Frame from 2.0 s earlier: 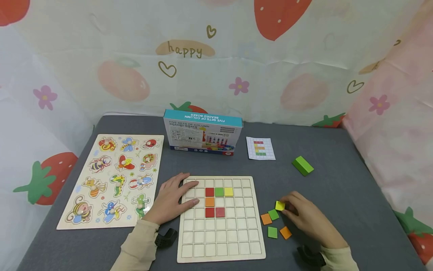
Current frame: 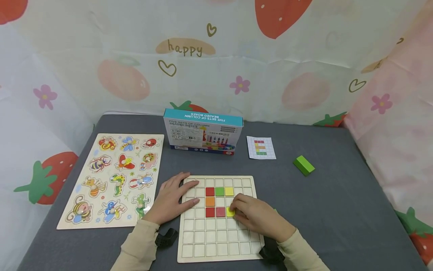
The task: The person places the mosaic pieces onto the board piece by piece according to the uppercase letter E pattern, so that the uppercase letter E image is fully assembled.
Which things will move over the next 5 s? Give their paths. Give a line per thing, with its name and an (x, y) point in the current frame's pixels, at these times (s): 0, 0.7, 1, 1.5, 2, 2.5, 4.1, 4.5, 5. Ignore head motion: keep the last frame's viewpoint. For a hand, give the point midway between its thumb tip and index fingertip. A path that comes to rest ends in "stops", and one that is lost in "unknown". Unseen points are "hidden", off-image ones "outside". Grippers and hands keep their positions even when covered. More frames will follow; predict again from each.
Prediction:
green square mosaic tile: (275, 215) (275, 215) (275, 215) (273, 213) (273, 211) (266, 203) (212, 224) stops
right hand: (228, 209) (248, 203) (264, 207) (266, 209) (267, 208) (261, 203) (210, 221) stops

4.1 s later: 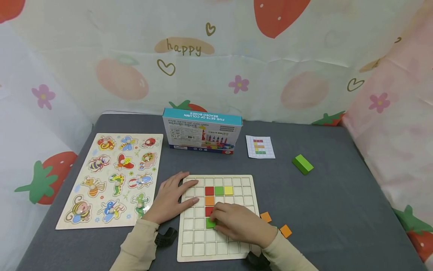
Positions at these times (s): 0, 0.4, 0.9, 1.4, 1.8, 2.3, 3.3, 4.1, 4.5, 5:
orange square mosaic tile: (266, 217) (266, 217) (266, 217) (266, 217) (266, 217) (266, 217) (265, 211) (232, 218) (220, 227) (212, 234)
right hand: (210, 220) (209, 220) (209, 220) (210, 220) (233, 213) (257, 213) (259, 210) (231, 217) (220, 225) (211, 230)

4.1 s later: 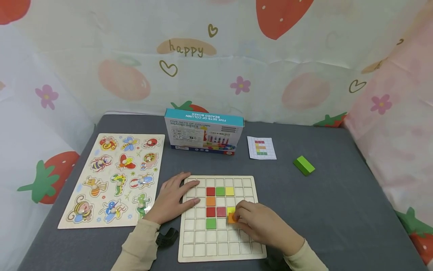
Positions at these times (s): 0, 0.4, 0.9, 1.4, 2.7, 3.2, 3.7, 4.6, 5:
orange square mosaic tile: (233, 218) (221, 228) (213, 235) stops
orange square mosaic tile: (287, 233) (287, 233) (287, 233) (287, 233) (287, 233) (287, 233) (287, 233) (283, 226) (277, 219)
right hand: (232, 218) (221, 226) (212, 231) (210, 231) (210, 232) (245, 218) (276, 226) (275, 222) (271, 218)

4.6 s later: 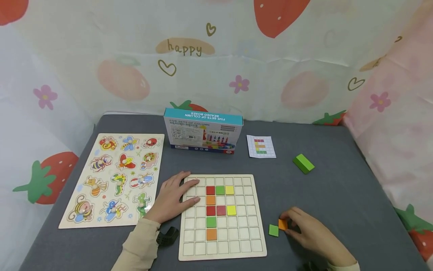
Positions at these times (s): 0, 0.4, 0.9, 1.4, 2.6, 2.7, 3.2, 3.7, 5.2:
orange square mosaic tile: (283, 224) (277, 217) (255, 217) (234, 227) (223, 234) stops
green square mosaic tile: (274, 230) (274, 230) (274, 230) (274, 230) (274, 230) (274, 230) (274, 230) (274, 230) (255, 222)
right hand: (275, 220) (271, 216) (251, 216) (232, 225) (219, 231) (219, 231) (230, 223) (258, 222) (252, 221)

